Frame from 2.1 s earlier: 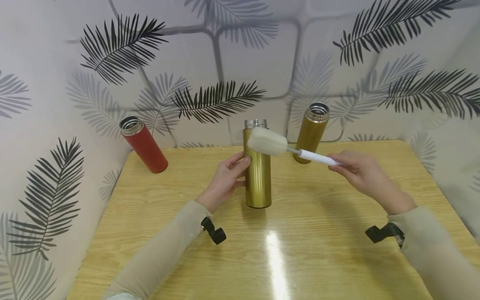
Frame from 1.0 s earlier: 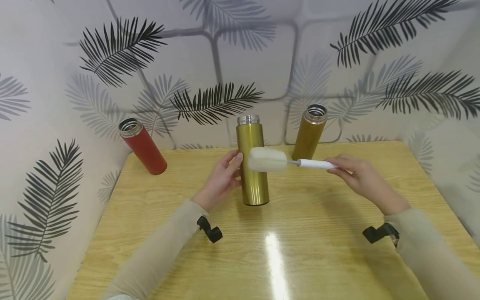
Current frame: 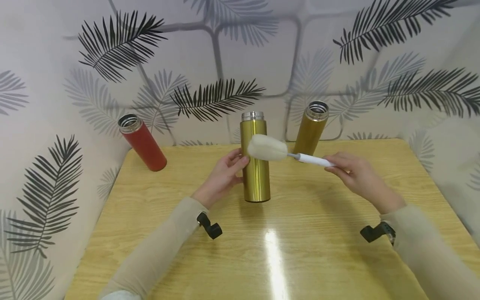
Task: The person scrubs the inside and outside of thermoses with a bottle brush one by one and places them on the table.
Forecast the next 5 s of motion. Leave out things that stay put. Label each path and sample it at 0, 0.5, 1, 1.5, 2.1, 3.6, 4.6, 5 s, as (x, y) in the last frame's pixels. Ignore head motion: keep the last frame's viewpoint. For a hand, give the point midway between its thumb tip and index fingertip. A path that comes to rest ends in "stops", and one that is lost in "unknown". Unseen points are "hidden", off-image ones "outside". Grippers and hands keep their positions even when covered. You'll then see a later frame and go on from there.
gold thermos: (255, 158) (246, 146) (249, 151) (252, 160) (256, 162) (255, 153) (254, 162) (247, 153)
white-handled sponge bottle brush: (301, 157) (298, 182) (298, 170) (300, 150) (303, 145) (305, 162) (302, 154) (296, 177)
left hand: (249, 153) (241, 144) (242, 148) (248, 155) (252, 157) (249, 151) (251, 155) (242, 148)
right hand: (319, 165) (316, 180) (316, 170) (320, 156) (322, 153) (322, 166) (319, 160) (316, 177)

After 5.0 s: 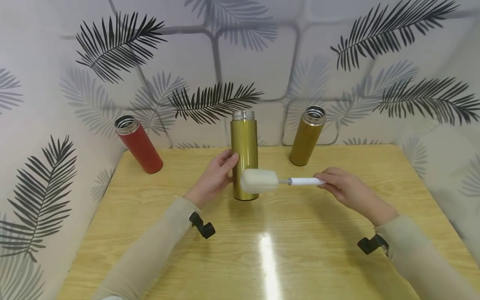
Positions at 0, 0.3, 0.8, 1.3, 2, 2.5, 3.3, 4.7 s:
gold thermos: (245, 156) (243, 152) (250, 161) (250, 166) (245, 158) (240, 151) (251, 161) (238, 147)
white-handled sponge bottle brush: (293, 181) (295, 188) (302, 165) (305, 146) (295, 172) (294, 186) (303, 154) (298, 187)
left hand: (240, 152) (238, 149) (246, 155) (250, 161) (244, 154) (240, 150) (246, 155) (236, 146)
right hand: (312, 181) (313, 184) (319, 167) (324, 156) (312, 175) (313, 183) (323, 161) (316, 189)

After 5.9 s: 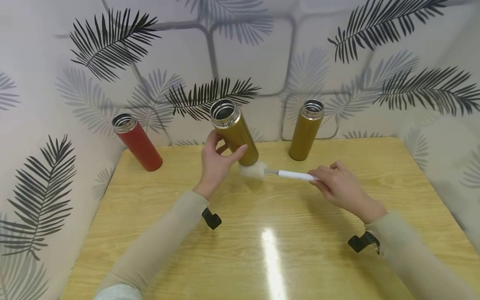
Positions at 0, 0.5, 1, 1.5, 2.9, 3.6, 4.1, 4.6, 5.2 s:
gold thermos: (236, 134) (237, 135) (239, 138) (212, 134) (174, 140) stops
white-handled sponge bottle brush: (283, 173) (284, 169) (283, 170) (290, 176) (305, 173) (320, 167) (341, 168) (359, 180) (358, 181)
left hand: (240, 138) (241, 138) (240, 141) (218, 137) (183, 149) (182, 151) (241, 148) (284, 130) (304, 124)
right hand: (304, 175) (306, 174) (304, 174) (312, 179) (334, 170) (351, 165) (373, 161) (387, 165) (384, 165)

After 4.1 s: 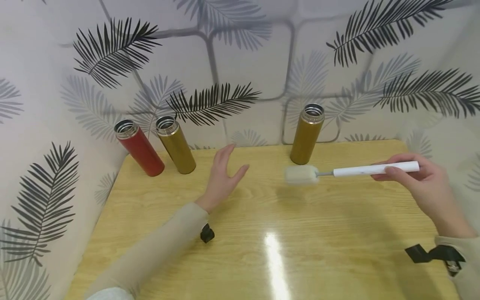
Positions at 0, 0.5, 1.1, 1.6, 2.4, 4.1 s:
gold thermos: (307, 135) (307, 135) (308, 134) (306, 143) (271, 170) (265, 187)
white-handled sponge bottle brush: (343, 172) (361, 184) (360, 185) (364, 186) (352, 184) (335, 132)
left hand: (242, 153) (285, 134) (305, 128) (305, 135) (272, 160) (266, 177)
right hand: (375, 165) (389, 169) (386, 168) (392, 169) (377, 166) (378, 109)

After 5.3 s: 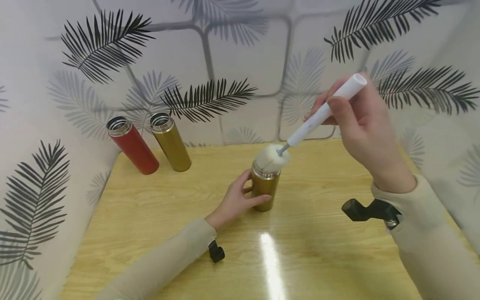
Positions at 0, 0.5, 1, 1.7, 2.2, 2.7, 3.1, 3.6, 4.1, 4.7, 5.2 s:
gold thermos: (265, 184) (265, 185) (263, 182) (255, 173) (254, 172) (255, 172) (264, 169) (260, 168) stops
white-handled sponge bottle brush: (301, 133) (297, 133) (300, 139) (300, 146) (297, 149) (293, 152) (283, 160) (283, 159) (296, 153) (315, 143) (327, 139)
left hand: (266, 180) (266, 180) (263, 177) (255, 174) (254, 174) (254, 175) (263, 171) (259, 171) stops
right hand: (322, 103) (311, 105) (320, 113) (325, 126) (322, 131) (316, 136) (293, 150) (298, 146) (320, 133) (343, 121) (359, 114)

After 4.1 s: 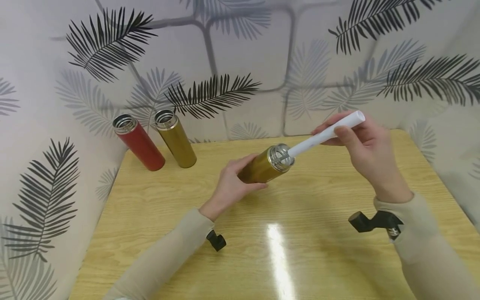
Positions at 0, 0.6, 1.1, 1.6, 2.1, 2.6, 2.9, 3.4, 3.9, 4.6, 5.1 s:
gold thermos: (265, 166) (266, 165) (264, 165) (260, 164) (256, 162) (260, 162) (261, 163) (253, 156) (255, 154) (262, 160) (255, 165)
white-handled sponge bottle brush: (299, 148) (319, 137) (332, 133) (351, 125) (350, 120) (335, 122) (339, 123) (340, 135) (337, 135) (343, 114) (343, 119)
left hand: (263, 168) (264, 168) (263, 168) (257, 166) (252, 164) (255, 163) (256, 165) (251, 160) (253, 159) (260, 163) (252, 155)
right hand: (324, 128) (348, 115) (364, 107) (393, 98) (395, 106) (373, 111) (374, 112) (371, 120) (377, 117) (382, 105) (385, 110)

